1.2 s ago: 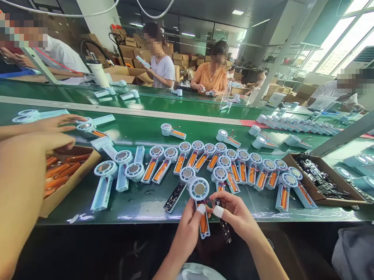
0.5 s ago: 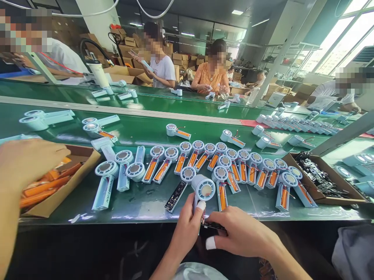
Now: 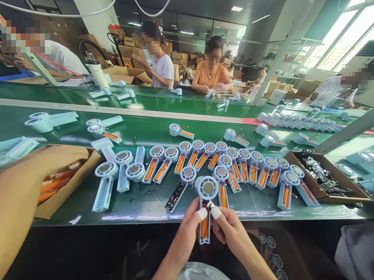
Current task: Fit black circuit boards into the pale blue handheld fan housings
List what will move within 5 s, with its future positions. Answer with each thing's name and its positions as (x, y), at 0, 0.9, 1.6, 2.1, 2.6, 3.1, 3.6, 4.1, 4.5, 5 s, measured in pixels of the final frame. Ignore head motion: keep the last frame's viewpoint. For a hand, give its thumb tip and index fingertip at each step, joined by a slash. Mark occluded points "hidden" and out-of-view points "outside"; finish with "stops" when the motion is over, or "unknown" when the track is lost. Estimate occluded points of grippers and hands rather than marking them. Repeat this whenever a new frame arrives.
pale blue handheld fan housing: (206, 205) (209, 202) (202, 195) (204, 198) (206, 195) (206, 189) stops
black circuit board: (212, 208) (214, 218) (210, 213) (207, 214) (208, 206) (207, 199) stops
left hand: (204, 206)/(208, 198) (205, 202)/(209, 195) (205, 201)/(201, 191) (202, 198)/(203, 194) (205, 199)/(209, 197) (179, 206)/(180, 194) (179, 206)/(181, 195) (182, 209)/(184, 197) stops
right hand: (212, 208)/(216, 231) (214, 225)/(213, 205) (213, 217)/(209, 196) (205, 234)/(207, 197) (209, 218)/(211, 198) (213, 214)/(210, 199) (211, 216)/(207, 198) stops

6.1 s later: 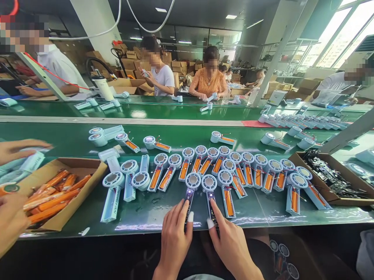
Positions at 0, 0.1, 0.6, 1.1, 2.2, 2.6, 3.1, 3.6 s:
pale blue handheld fan housing: (210, 196) (210, 196) (210, 196) (210, 196) (209, 196) (208, 190) (220, 166) hidden
black circuit board: (212, 205) (211, 204) (212, 205) (211, 205) (211, 205) (208, 196) hidden hidden
pale blue fan housing with black circuit board: (190, 194) (189, 194) (190, 193) (190, 195) (190, 195) (195, 194) (210, 158) hidden
left hand: (187, 216)/(190, 201) (186, 215)/(188, 199) (186, 209)/(189, 196) (188, 209)/(190, 196) (189, 208)/(190, 196) (186, 201)/(195, 198) (175, 194)/(180, 190) (183, 201)/(187, 194)
right hand: (216, 222)/(211, 199) (215, 222)/(211, 199) (216, 222)/(211, 200) (216, 224)/(211, 199) (215, 223)/(211, 199) (193, 210)/(201, 197) (225, 169)/(220, 173) unknown

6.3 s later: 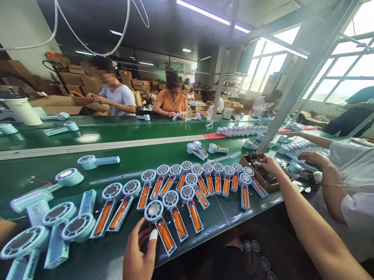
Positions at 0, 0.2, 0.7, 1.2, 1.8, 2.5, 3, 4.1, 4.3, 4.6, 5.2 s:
pale blue handheld fan housing: (160, 226) (158, 226) (158, 226) (159, 230) (154, 226) (153, 231) (151, 241) (147, 244) stops
black circuit board: hidden (254, 158) (121, 266) (152, 234) (129, 245) (133, 241) (136, 247) (135, 251) (133, 250) (132, 250) (136, 244)
left hand: (155, 230)/(145, 219) (140, 241)/(137, 234) (127, 258)/(137, 251) (157, 229)/(159, 231) (145, 236)/(142, 233) (131, 243)/(140, 239) (134, 254)/(144, 256) (132, 258)/(142, 244) (129, 258)/(134, 244) (128, 264)/(134, 245) (130, 255)/(139, 251)

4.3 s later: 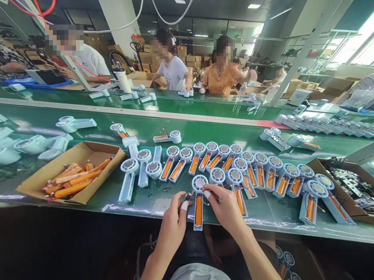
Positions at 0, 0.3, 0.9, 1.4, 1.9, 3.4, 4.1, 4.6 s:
black circuit board: (186, 198) (186, 198) (190, 195) (189, 197) (190, 198) (186, 204) (187, 204) (181, 206)
left hand: (185, 203)/(187, 194) (184, 206)/(188, 195) (187, 201)/(191, 201) (187, 204)/(191, 197) (188, 202)/(193, 196) (185, 208)/(187, 199) (188, 208)/(193, 199) (190, 204)/(193, 197)
right hand: (207, 192)/(201, 189) (195, 194)/(198, 193) (197, 199)/(192, 200) (198, 196)/(193, 197) (198, 195)/(193, 193) (198, 196)/(194, 193) (197, 198)/(190, 198) (195, 198)/(189, 197)

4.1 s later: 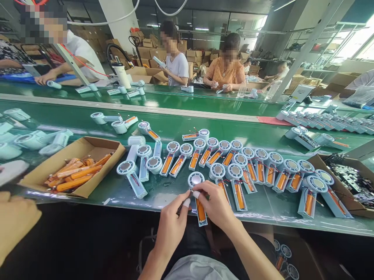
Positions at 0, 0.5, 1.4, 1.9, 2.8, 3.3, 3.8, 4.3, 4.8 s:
black circuit board: (187, 198) (183, 200) (212, 224) (212, 208) (212, 208) (213, 212) (210, 212) (211, 206) (211, 206)
left hand: (187, 202)/(193, 193) (189, 198)/(193, 192) (183, 188)/(200, 187) (197, 197)/(195, 189) (195, 194)/(196, 195) (198, 197)/(199, 193) (198, 195)/(204, 201) (204, 200)/(206, 194) (200, 193)/(204, 191)
right hand: (197, 193)/(190, 192) (195, 192)/(189, 191) (199, 203)/(196, 199) (206, 205)/(205, 192) (201, 213)/(206, 217) (210, 213)/(210, 219) (205, 210)/(208, 230) (213, 205)/(214, 218) (210, 211)/(208, 193)

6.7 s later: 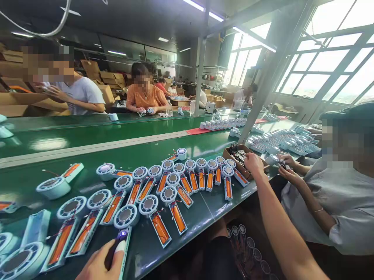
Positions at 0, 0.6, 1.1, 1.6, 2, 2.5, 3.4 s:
pale blue handheld fan housing: (155, 219) (155, 219) (155, 219) (153, 234) (146, 244) (146, 254) (149, 252)
black circuit board: hidden hidden (125, 258) (134, 272) (126, 273) (126, 273) (132, 263)
right hand: (238, 157)/(240, 155) (244, 154)/(245, 151) (149, 252)/(133, 250) (161, 232)/(151, 236) (152, 247)/(142, 256) (150, 255)/(140, 265) (150, 253)/(142, 259)

